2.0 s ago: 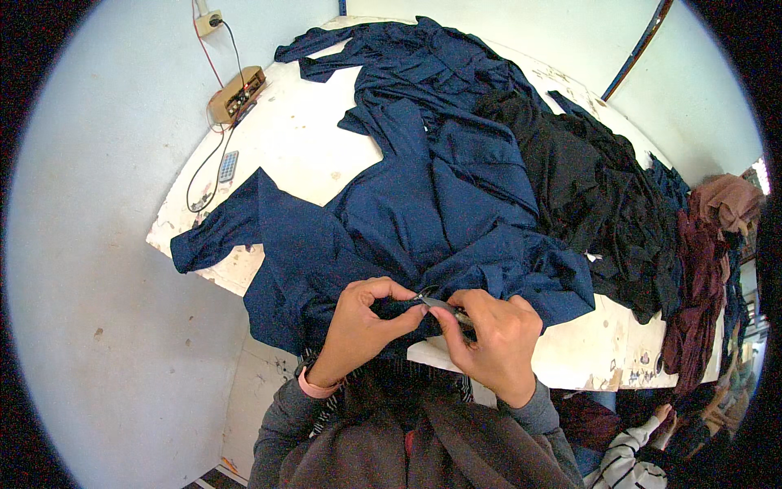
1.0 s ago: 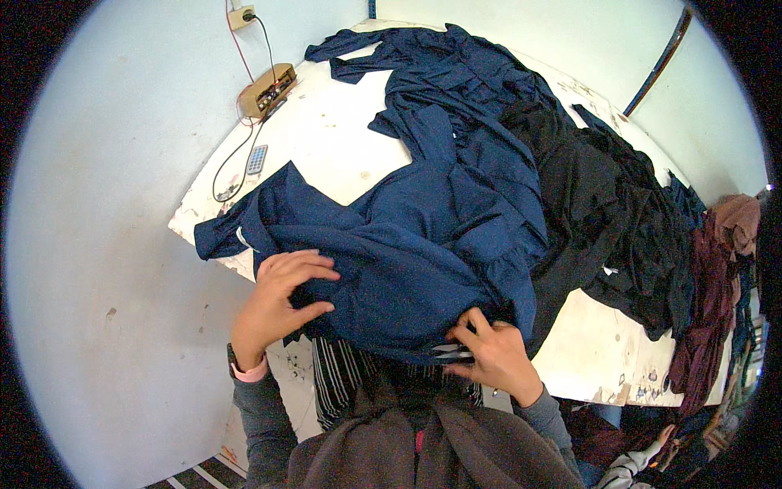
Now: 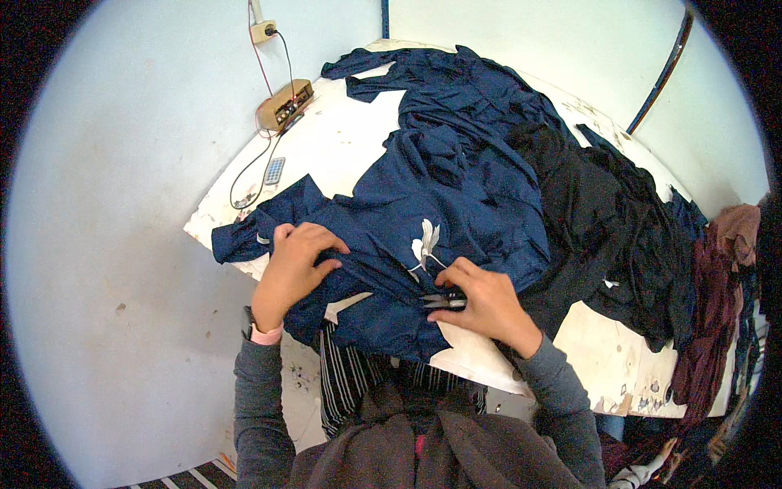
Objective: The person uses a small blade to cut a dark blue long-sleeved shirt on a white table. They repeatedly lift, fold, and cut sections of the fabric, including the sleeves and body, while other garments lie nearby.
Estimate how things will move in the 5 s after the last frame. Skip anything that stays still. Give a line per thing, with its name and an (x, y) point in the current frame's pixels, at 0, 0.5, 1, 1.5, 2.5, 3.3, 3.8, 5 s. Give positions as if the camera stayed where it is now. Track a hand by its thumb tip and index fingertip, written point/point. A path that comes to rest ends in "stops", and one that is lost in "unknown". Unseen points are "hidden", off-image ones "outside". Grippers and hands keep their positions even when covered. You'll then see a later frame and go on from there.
dark blue shirt with white flower print: (434, 238) (432, 236) (440, 228) (409, 241) (420, 236) (425, 234) (428, 238) (413, 265)
small thread snips: (445, 301) (450, 299) (439, 275) (577, 206) (414, 328) (455, 288) (423, 309) (610, 288)
left hand: (337, 263)/(341, 251) (357, 255)/(350, 255) (386, 266)/(383, 264) (289, 210)/(296, 210) (362, 294)/(328, 281) (391, 321)/(359, 291) (365, 286)/(322, 272) (223, 218)/(218, 219)
right hand: (434, 313)/(445, 284) (439, 305)/(441, 289) (416, 283)/(421, 246) (575, 209)/(582, 188) (401, 310)/(380, 291) (406, 292)/(411, 294) (388, 319)/(394, 295) (599, 283)/(604, 283)

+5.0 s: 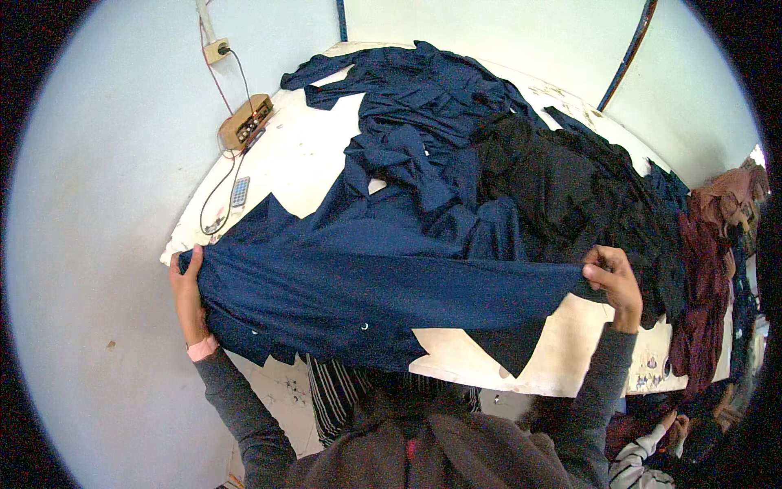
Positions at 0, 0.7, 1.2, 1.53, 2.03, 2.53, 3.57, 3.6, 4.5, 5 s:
dark blue shirt with white flower print: (385, 275) (375, 254) (371, 251) (360, 253) (360, 255) (356, 256) (340, 283) (342, 283) (362, 246) (366, 243)
small thread snips: (595, 276) (498, 270) (483, 269) (430, 291) (417, 292) (428, 302) (506, 299) (510, 300) (461, 275) (461, 286)
left hand: (197, 246)/(193, 246) (421, 297)/(416, 303) (371, 279)/(368, 281) (396, 302)/(395, 300) (399, 303)/(397, 301) (374, 280)/(392, 286) (196, 246)/(213, 247) (187, 246)/(205, 247) (402, 290)/(398, 264) (424, 299)/(412, 272)
right hand: (582, 272)/(588, 271) (462, 269)/(461, 266) (453, 279)/(459, 260) (418, 300)/(429, 280) (417, 296)/(426, 284) (415, 309)/(430, 292) (483, 320)/(485, 310) (492, 324)/(493, 313) (436, 279)/(445, 269) (440, 294)/(444, 278)

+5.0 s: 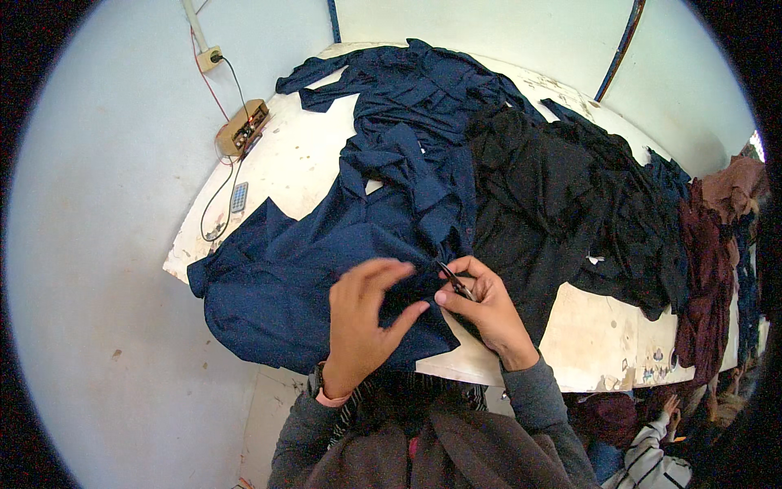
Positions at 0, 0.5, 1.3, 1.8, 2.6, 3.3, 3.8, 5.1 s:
dark blue shirt with white flower print: (360, 244) (359, 261) (359, 262) (357, 265) (324, 291) (307, 280) (321, 284) (394, 261)
small thread snips: (457, 284) (487, 307) (441, 316) (434, 314) (442, 307) (367, 332) (514, 256) (390, 347)
left hand: (420, 298)/(407, 271) (396, 318)/(402, 318) (413, 330)/(417, 331) (407, 323)/(406, 324) (134, 229)/(139, 234) (82, 223)/(113, 210) (127, 258)/(143, 241) (363, 336)/(321, 345)
right hand: (436, 293)/(440, 276) (462, 313)/(472, 292) (427, 323)/(429, 311) (424, 326)/(427, 310) (418, 322)/(418, 321) (343, 357)/(346, 348) (487, 264)/(490, 261) (404, 338)/(384, 325)

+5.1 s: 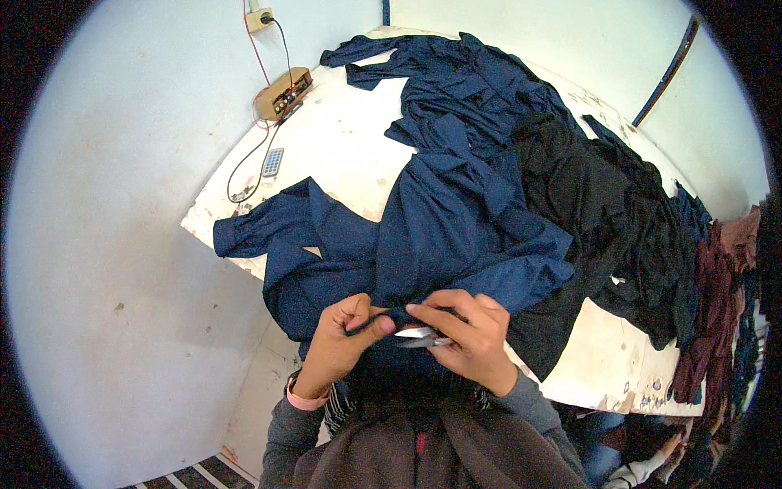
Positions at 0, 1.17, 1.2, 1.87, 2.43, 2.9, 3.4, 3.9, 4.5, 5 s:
dark blue shirt with white flower print: (440, 251) (428, 267) (429, 267) (444, 237) (443, 264) (434, 264) (432, 267) (447, 265) (448, 254) (448, 257)
small thread snips: (423, 337) (558, 277) (557, 277) (540, 286) (540, 279) (543, 281) (551, 275) (565, 278) (493, 289) (565, 235)
left hand: (397, 322)/(351, 326) (262, 245)/(246, 223) (264, 245)/(248, 222) (478, 285)/(479, 267) (419, 235)/(416, 217) (211, 221)/(204, 215) (169, 295)/(157, 285) (451, 302)/(437, 260) (456, 309)/(425, 305) (434, 318)/(404, 305)
right hand: (437, 330)/(421, 314) (530, 282)/(534, 283) (531, 283)/(536, 284) (514, 289)/(516, 286) (516, 283)/(517, 284) (524, 282)/(528, 284) (531, 275)/(535, 278) (538, 277)/(540, 275) (463, 292)/(470, 281) (560, 233)/(558, 226)

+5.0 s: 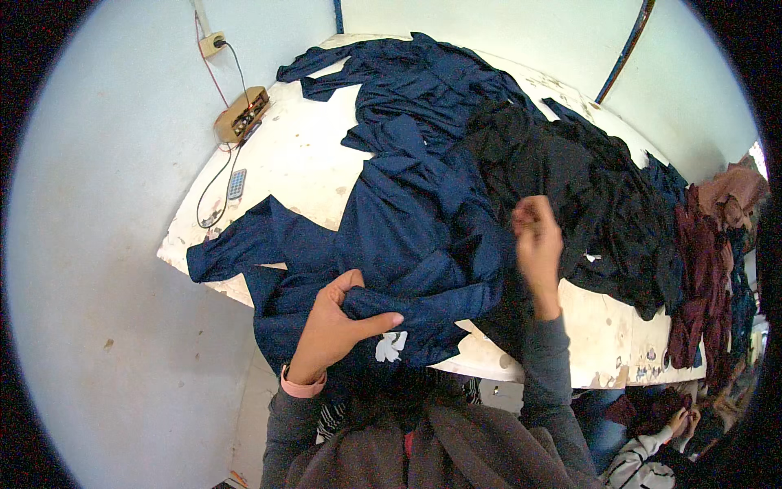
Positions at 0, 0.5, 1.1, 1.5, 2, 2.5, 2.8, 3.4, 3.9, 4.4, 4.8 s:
dark blue shirt with white flower print: (409, 257) (410, 254) (401, 250) (407, 251) (412, 259) (410, 258) (413, 268) (382, 156) (401, 192) (403, 197) (393, 196)
small thread snips: (528, 220) (438, 292) (442, 273) (430, 302) (554, 244) (526, 242) (568, 223) (604, 63) (508, 244) (486, 281) (433, 296)
left hand: (400, 318)/(368, 308) (403, 318)/(376, 307) (396, 312)/(401, 277) (400, 315)/(403, 275) (385, 308)/(375, 256) (379, 309)/(368, 255) (370, 346)/(362, 295) (218, 50)/(191, 31) (395, 299)/(372, 305) (360, 275)/(368, 288) (344, 287)/(352, 303)
right hand: (523, 219)/(519, 212) (412, 309)/(415, 287) (424, 278)/(441, 261) (410, 300)/(431, 296) (520, 235)/(521, 244) (493, 237)/(490, 229) (542, 210)/(541, 203) (580, 57)/(578, 49) (482, 244)/(490, 239) (468, 285)/(482, 255) (419, 304)/(434, 282)

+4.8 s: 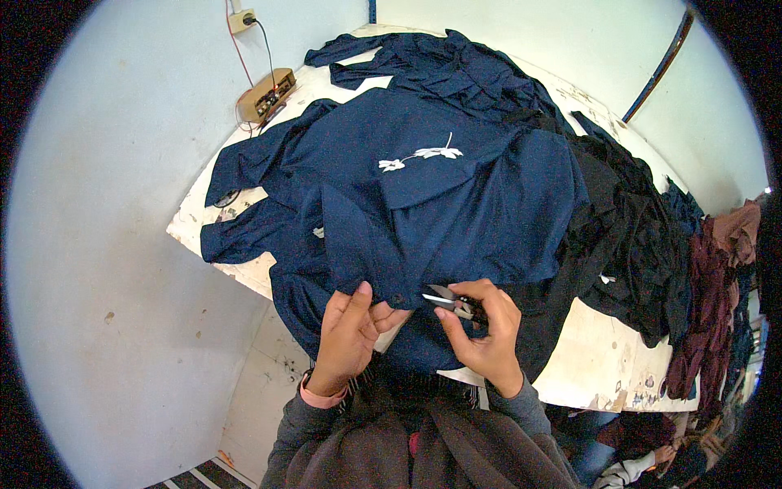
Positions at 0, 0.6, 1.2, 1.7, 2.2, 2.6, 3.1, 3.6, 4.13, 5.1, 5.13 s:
dark blue shirt with white flower print: (422, 196) (422, 202) (416, 204) (391, 225) (386, 235) (369, 242) (374, 230) (381, 233) (382, 234) stops
small thread snips: (452, 303) (436, 316) (478, 281) (625, 302) (505, 337) (342, 332) (387, 308) (386, 326) (387, 325) (414, 334) (414, 333)
left hand: (360, 284)/(367, 302) (357, 285)/(365, 298) (328, 292)/(333, 290) (213, 263)/(222, 247) (277, 297)/(286, 282) (277, 314)/(294, 325) (334, 309)/(331, 293) (316, 303)/(328, 295) (315, 301)/(328, 299) (330, 296)/(362, 309) (330, 293)/(361, 306)
right hand: (436, 310)/(455, 290) (423, 325)/(438, 306) (485, 280)/(492, 250) (632, 301)/(634, 282) (488, 345)/(478, 320) (345, 341)/(342, 320) (382, 321)/(387, 299) (395, 334)/(392, 315) (396, 332)/(395, 316) (415, 342)/(421, 331) (418, 339)/(425, 328)

